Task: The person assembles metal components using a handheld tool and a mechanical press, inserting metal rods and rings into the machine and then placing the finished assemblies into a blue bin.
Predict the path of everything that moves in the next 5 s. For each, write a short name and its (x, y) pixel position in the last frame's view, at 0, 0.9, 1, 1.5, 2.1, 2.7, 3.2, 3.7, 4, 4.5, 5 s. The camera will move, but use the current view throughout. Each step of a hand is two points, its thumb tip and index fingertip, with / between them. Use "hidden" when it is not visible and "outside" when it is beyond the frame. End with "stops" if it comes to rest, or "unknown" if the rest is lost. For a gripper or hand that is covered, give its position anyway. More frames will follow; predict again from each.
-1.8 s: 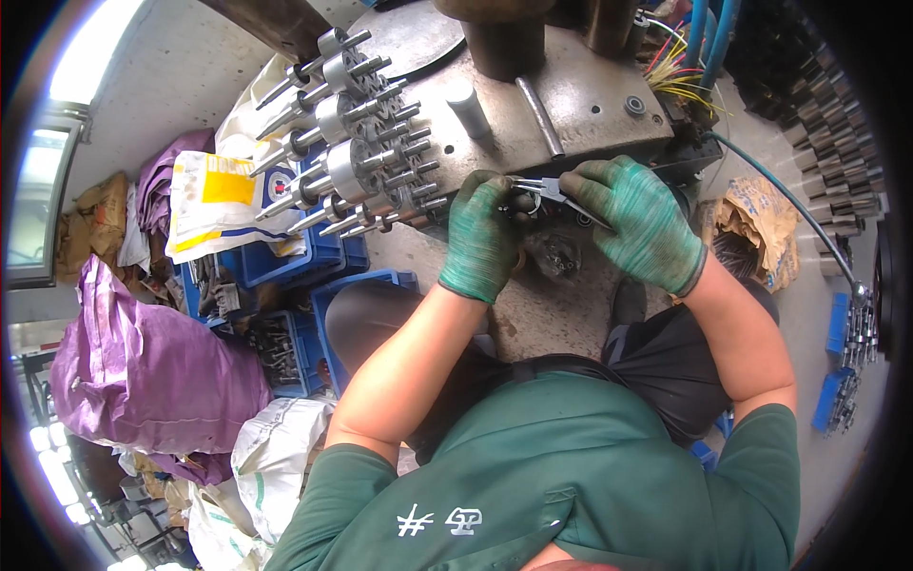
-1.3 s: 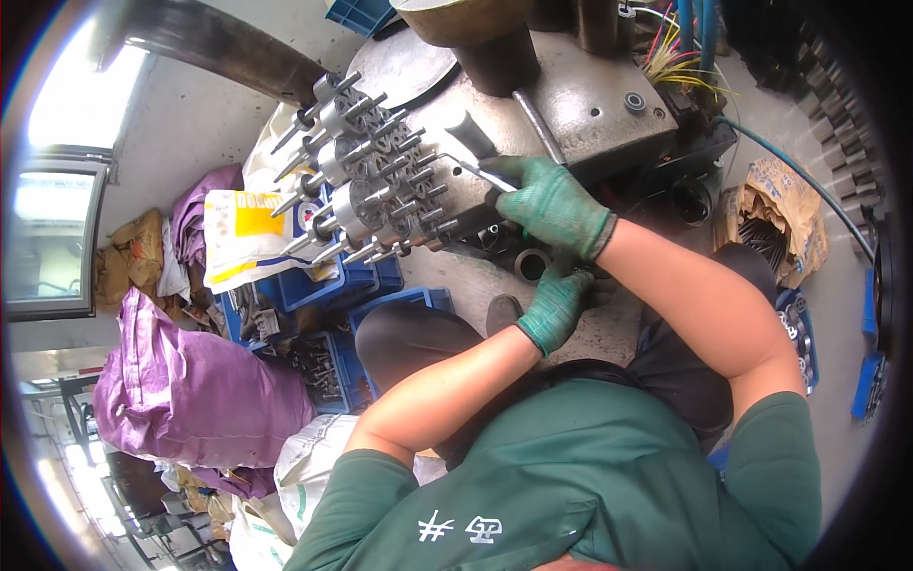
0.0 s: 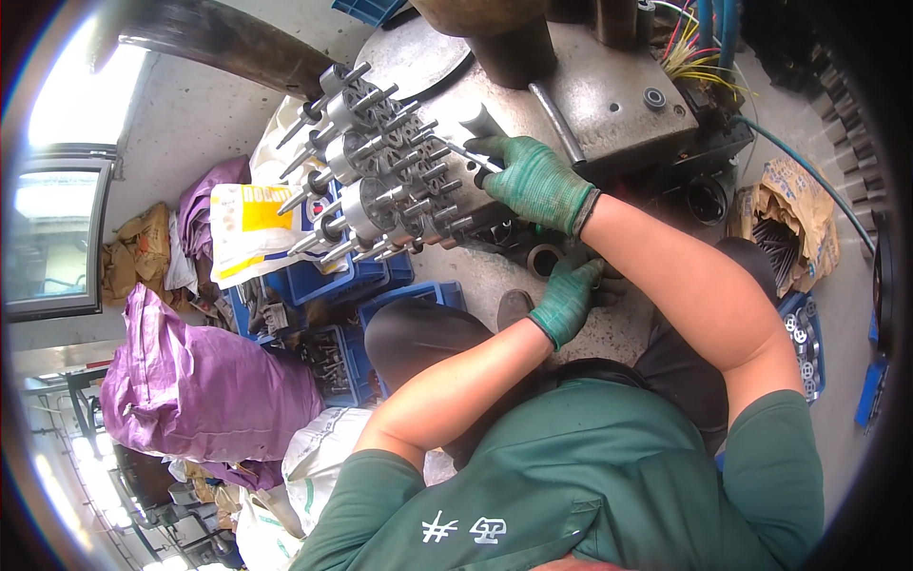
metal snap ring pliers: (475, 157) (478, 158) (478, 158) (472, 166) (578, 196) (581, 212) (573, 178) (490, 164) (484, 160) stops
left hand: (604, 259)/(613, 256) (608, 262)/(610, 256) (610, 264)/(612, 258) (613, 266)/(614, 253) (531, 215)/(530, 213) (522, 209)/(522, 207) (534, 219)/(538, 206) (600, 275)/(607, 259) (601, 273)/(610, 260) (604, 270)/(613, 260) (605, 265)/(615, 261)
right hand: (488, 183)/(473, 154) (495, 182)/(472, 150) (496, 178)/(474, 142) (472, 175)/(457, 182) (623, 227)/(585, 172) (623, 225)/(587, 194) (604, 209)/(574, 166) (505, 182)/(497, 170) (499, 178)/(492, 180) (500, 179)/(504, 190) (501, 182)/(495, 175)

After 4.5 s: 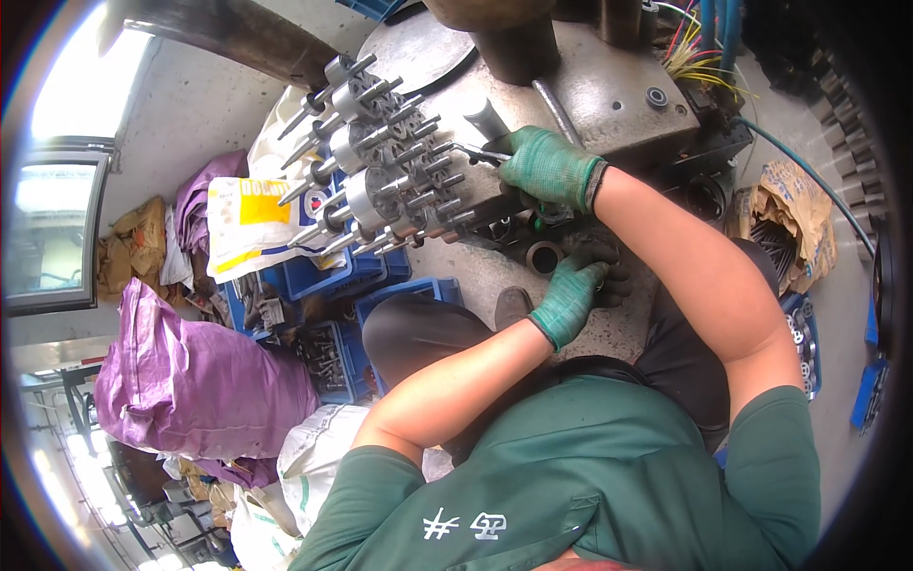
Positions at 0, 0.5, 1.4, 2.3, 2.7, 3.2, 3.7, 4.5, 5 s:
metal snap ring pliers: (485, 156) (482, 158) (517, 176) (607, 188) (608, 195) (599, 203) (598, 202) (473, 79) (447, 71)
bunch of small retaining rings: hidden hidden hidden (537, 235) (538, 233) (537, 226) (539, 227) (615, 268) hidden
left hand: (605, 266)/(613, 256) (605, 262)/(615, 258) (602, 254)/(601, 238) (538, 207)/(540, 188) (539, 193)/(544, 181) (532, 192)/(531, 193) (536, 191)/(538, 194) (616, 252)/(628, 244) (619, 257)/(630, 247)
right hand: (503, 174)/(506, 185) (504, 177)/(497, 170) (518, 199)/(517, 167) (644, 228)/(621, 164) (647, 230)/(621, 171) (645, 233)/(611, 180) (641, 226)/(605, 182) (502, 115)/(473, 82) (465, 102)/(446, 73)

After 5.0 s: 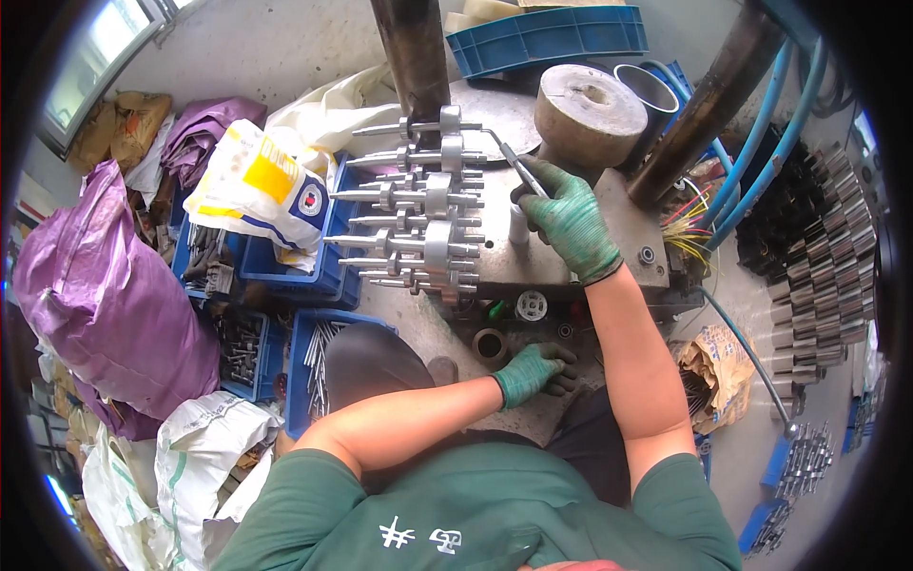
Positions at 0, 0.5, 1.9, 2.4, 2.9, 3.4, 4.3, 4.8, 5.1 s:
metal snap ring pliers: (519, 167) (510, 162) (559, 170) (590, 290) (582, 301) (582, 300) (549, 213) (504, 185) (504, 180)
bunch of small retaining rings: hidden hidden hidden (524, 307) (523, 310) (523, 308) (548, 344) hidden hidden
left hand: (563, 364)/(573, 359) (563, 359)/(573, 358) (568, 335)/(574, 332) (531, 280)/(532, 284) (526, 272)/(533, 276) (525, 271)/(532, 275) (557, 345)/(563, 327) (548, 349)/(557, 335) (548, 353)/(558, 338)
right hand: (521, 200)/(514, 167) (516, 196)/(506, 164) (568, 198)/(542, 182) (612, 322)/(604, 272) (613, 320)/(593, 288) (610, 322)/(594, 289) (552, 234)/(537, 217) (504, 203)/(501, 197) (504, 192)/(500, 190)

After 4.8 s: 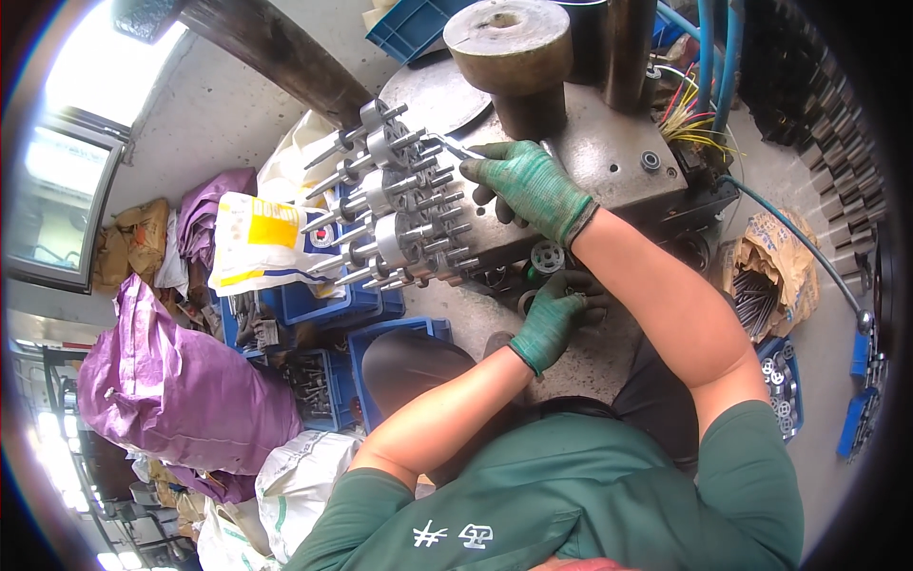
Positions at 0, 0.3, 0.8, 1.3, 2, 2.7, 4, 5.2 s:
metal snap ring pliers: (462, 151) (460, 146) (459, 144) (457, 145) (466, 155) (578, 150) (573, 257) (602, 230)
bunch of small retaining rings: hidden hidden hidden hidden (580, 304) (563, 279) hidden (581, 289)
left hand: (583, 296)/(589, 278) (584, 300)/(591, 281) (588, 300)/(594, 286) (591, 293)/(596, 285) (589, 289)/(582, 289) (543, 250)/(572, 247) (570, 261)/(581, 260) (581, 260)/(587, 256)
right hand: (465, 169)/(468, 164) (461, 158)/(464, 156) (461, 158)/(463, 160) (458, 164)/(461, 160) (457, 174)/(461, 153) (558, 191)/(550, 168) (596, 266)/(583, 248) (597, 260)/(595, 244)

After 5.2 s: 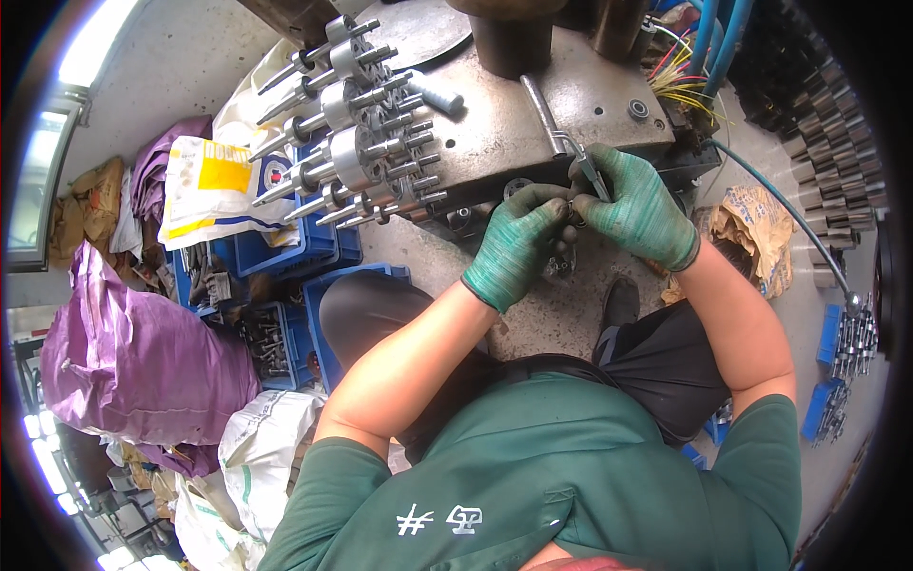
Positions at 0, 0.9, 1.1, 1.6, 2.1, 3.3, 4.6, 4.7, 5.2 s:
metal snap ring pliers: (588, 168) (567, 198) (569, 203) (580, 173) (580, 157) (551, 180) (448, 94) (447, 95) (442, 108)
bunch of small retaining rings: (559, 233) hidden hidden (552, 246) (540, 231) (493, 205) (556, 258) (555, 260) (552, 264)
left hand: (561, 201)/(566, 198) (559, 208)/(570, 206) (562, 213)/(572, 209) (560, 205)/(572, 203) (539, 188)/(548, 192) (482, 170)/(488, 171) (560, 238)/(576, 230) stops
right hand: (581, 200)/(579, 183) (588, 213)/(550, 153) (584, 220)/(548, 157) (588, 207)/(560, 152) (572, 199)/(562, 156) (604, 200)/(559, 167) (462, 115)/(438, 88) (461, 112)/(436, 86) (448, 129)/(433, 84)

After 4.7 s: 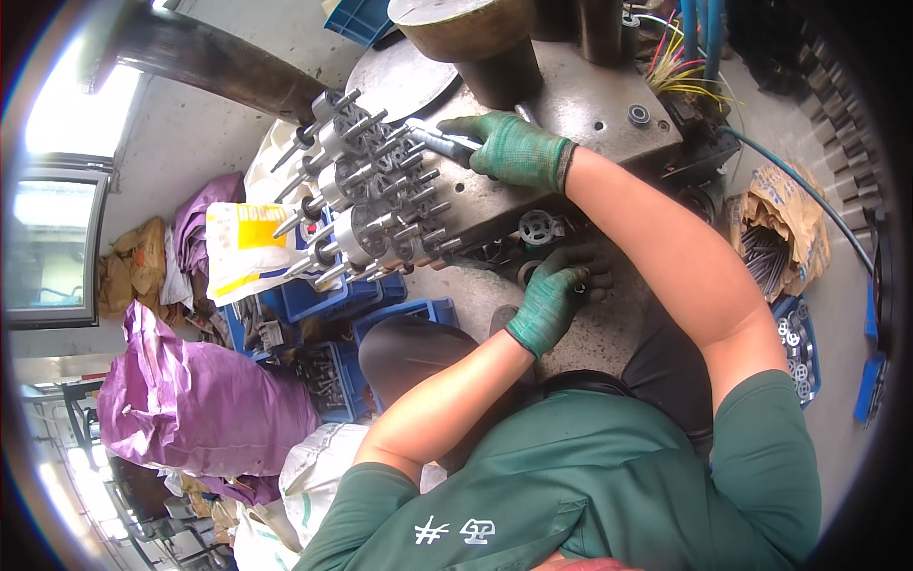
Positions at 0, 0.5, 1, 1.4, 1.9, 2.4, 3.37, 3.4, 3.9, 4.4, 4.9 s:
metal snap ring pliers: (449, 138) (445, 154) (474, 127) (571, 180) (581, 196) (567, 229) (594, 200) (594, 201) (594, 205) (583, 200) (570, 195)
bunch of small retaining rings: (581, 284) (577, 289) (565, 273) (567, 266) (571, 256) (574, 253) (581, 249) (580, 249) (574, 267) (576, 258) (517, 234)
left hand: (584, 265)/(595, 251) (585, 267)/(595, 255) (566, 247)/(573, 243) (549, 230)/(555, 224) (567, 231)/(571, 225) (573, 236)/(584, 235) (572, 236)/(580, 226) (573, 236)/(581, 226) (565, 242)/(574, 229) (570, 234)/(579, 224) (506, 210)/(507, 211)
right hand: (465, 154)/(438, 131) (455, 174)/(433, 131) (470, 161)/(471, 122) (577, 227)/(557, 195) (587, 235)/(576, 207) (591, 251)/(578, 224) (594, 236)/(585, 216) (594, 235)/(586, 215) (604, 234)/(594, 213) (586, 234)/(579, 210) (617, 229)/(577, 178)

